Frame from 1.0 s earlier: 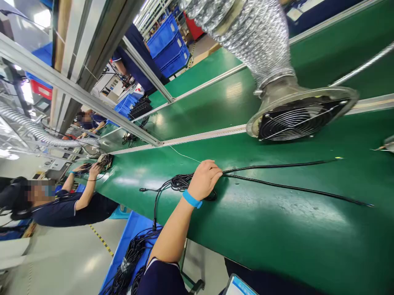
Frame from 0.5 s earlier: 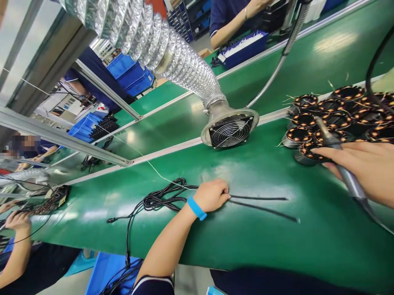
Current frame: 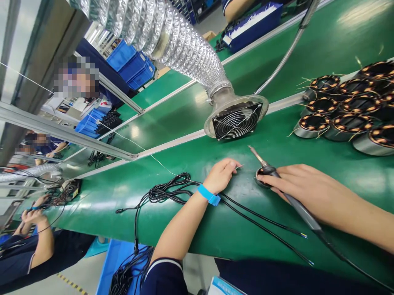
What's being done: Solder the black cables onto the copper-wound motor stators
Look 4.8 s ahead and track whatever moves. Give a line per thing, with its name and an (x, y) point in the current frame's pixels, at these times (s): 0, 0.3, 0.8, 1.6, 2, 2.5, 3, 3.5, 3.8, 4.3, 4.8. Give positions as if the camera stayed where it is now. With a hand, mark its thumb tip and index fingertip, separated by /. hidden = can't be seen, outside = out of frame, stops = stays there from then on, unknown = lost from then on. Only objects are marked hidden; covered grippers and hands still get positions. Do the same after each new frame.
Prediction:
soldering iron: (287, 192) (289, 186) (288, 184) (294, 179) (320, 172) (338, 181) (320, 179) (325, 184) (343, 179) (350, 192) (341, 191)
copper-wound motor stator: (267, 176) (268, 177) (270, 176) (274, 173) (286, 164) stops
thin silver solder wire: (157, 161) (159, 159) (164, 155) (165, 155) (159, 159) (165, 155) (164, 153) (168, 146) (170, 146) (175, 155) (178, 154)
left hand: (234, 161)/(240, 168) (246, 172)/(243, 177) (264, 164)/(249, 176) (276, 183)/(268, 192) (270, 229)/(266, 226) (279, 189)/(260, 191) (274, 171)/(267, 190) (295, 183)/(275, 196) (268, 171)/(262, 175) (260, 166)/(259, 170) (261, 166)/(258, 170)
right hand: (280, 186)/(258, 180) (271, 183)/(261, 173) (271, 182)/(260, 169) (275, 177)/(264, 165) (294, 169)/(282, 153) (298, 175)/(285, 155) (280, 175)/(274, 157) (284, 177)/(276, 161) (306, 169)/(294, 149) (321, 185)/(310, 184) (316, 184)/(309, 184)

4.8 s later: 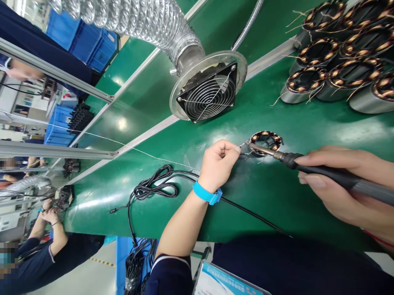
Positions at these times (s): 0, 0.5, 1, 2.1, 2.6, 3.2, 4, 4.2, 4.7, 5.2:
black cable with two branches: (155, 184) (156, 184) (155, 185) (147, 194) (151, 190) (156, 187) stops
soldering iron: (329, 175) (325, 173) (327, 171) (290, 157) (340, 178) (337, 187) (334, 187) (332, 187) (335, 185) (336, 187)
thin silver solder wire: (143, 152) (144, 154) (143, 153) (133, 150) (139, 151) (144, 155) stops
left hand: (240, 148)/(237, 153) (241, 147)/(238, 154) (240, 146)/(237, 153) (249, 152)/(243, 160) (245, 156)/(241, 162) stops
right hand: (299, 169)/(291, 167) (300, 172)/(292, 168) (300, 171)/(291, 164) (253, 149)/(243, 131) (299, 170)/(292, 160) (308, 185)/(302, 178) (310, 187)/(299, 178) (299, 185)/(294, 179) (304, 185)/(297, 177) (308, 188)/(300, 179)

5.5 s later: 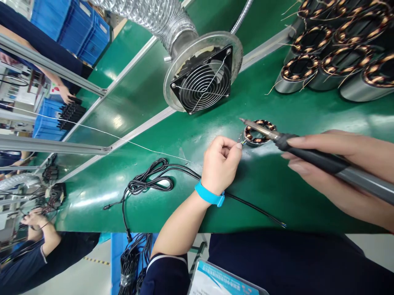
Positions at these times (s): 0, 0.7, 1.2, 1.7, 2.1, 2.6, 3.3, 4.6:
soldering iron: (320, 159) (289, 145) (283, 147) (282, 148) (320, 152) (334, 182) (331, 179) (278, 144)
copper-wound motor stator: (259, 133) (258, 133) (255, 134) (255, 134) (260, 133) (260, 133) (260, 133) (260, 143)
thin silver solder wire: (139, 146) (136, 144) (141, 132) (138, 137) (138, 141) (141, 144) (142, 144) (125, 147)
left hand: (240, 144)/(236, 151) (240, 144)/(237, 150) (246, 147)/(249, 152) (238, 149)/(239, 152) (242, 149)/(240, 152) (242, 150)/(240, 153) (244, 150)/(241, 153) (241, 140)/(229, 151)
right hand: (288, 163)/(279, 147) (259, 145)/(251, 122) (252, 144)/(246, 123) (259, 143)/(246, 125) (278, 141)/(267, 119) (309, 194)/(306, 174) (299, 179)/(297, 172) (252, 146)/(238, 127)

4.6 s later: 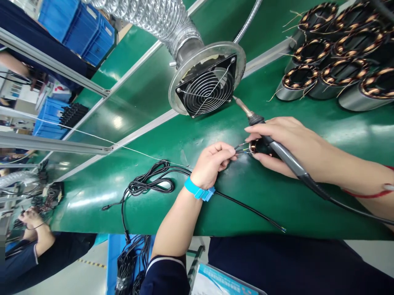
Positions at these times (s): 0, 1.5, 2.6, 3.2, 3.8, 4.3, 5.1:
soldering iron: (279, 149) (309, 91) (272, 160) (270, 156) (270, 157) (270, 160) (324, 152)
copper-wound motor stator: (261, 147) (199, 130) stops
copper-wound motor stator: (297, 82) (292, 86) (251, 157) (253, 153) (255, 152) (254, 154) (255, 148)
thin silver solder wire: (129, 148) (110, 133) (118, 140) (128, 135) (127, 139) (127, 145) (120, 143)
left hand: (243, 144)/(231, 154) (174, 137)/(179, 144) (224, 150)/(224, 162) (248, 145)/(240, 153) (255, 158)/(246, 164) (257, 172)/(253, 182) (275, 177)/(247, 178)
right hand: (254, 150)/(240, 131) (290, 101)/(286, 85) (261, 158)/(242, 152) (253, 160)/(237, 146) (255, 160)/(241, 147) (257, 161)/(242, 148) (287, 154)/(272, 129)

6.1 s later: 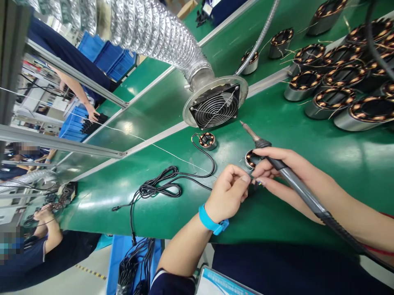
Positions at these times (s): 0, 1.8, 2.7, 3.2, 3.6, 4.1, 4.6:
soldering iron: (289, 175) hidden (291, 167) (269, 167) (270, 167) (271, 168) (296, 168)
thin silver solder wire: (149, 143) (158, 145) (156, 145) (154, 145) (160, 130) (157, 143) (156, 145)
left hand: (258, 173)/(244, 180) (237, 164)/(233, 170) (236, 163)/(233, 168) (237, 162)/(235, 168) (240, 169)/(244, 168) (234, 168)/(237, 172) (236, 167)/(238, 171)

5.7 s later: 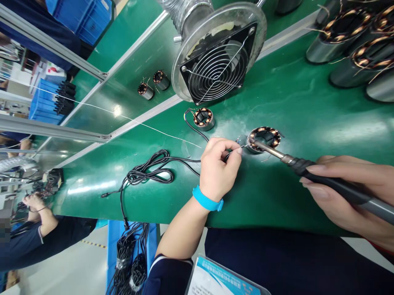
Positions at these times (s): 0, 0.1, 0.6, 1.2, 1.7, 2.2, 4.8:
soldering iron: (329, 181) (329, 180) (298, 163) (280, 164) (292, 161) (292, 163) (331, 164)
thin silver solder wire: (143, 125) (142, 124) (141, 123) (137, 128) (145, 114) (140, 125) (144, 132)
left hand: (237, 148)/(239, 152) (237, 148)/(239, 152) (237, 148)/(240, 153) (256, 152)/(246, 157) (255, 159)/(255, 158) (237, 154)/(243, 159) (246, 154)/(246, 157)
right hand: (304, 180)/(300, 174) (297, 176)/(295, 169) (269, 153)/(252, 140) (259, 154)/(248, 142) (258, 152)/(249, 135) (268, 154)/(248, 146) (303, 167)/(288, 142)

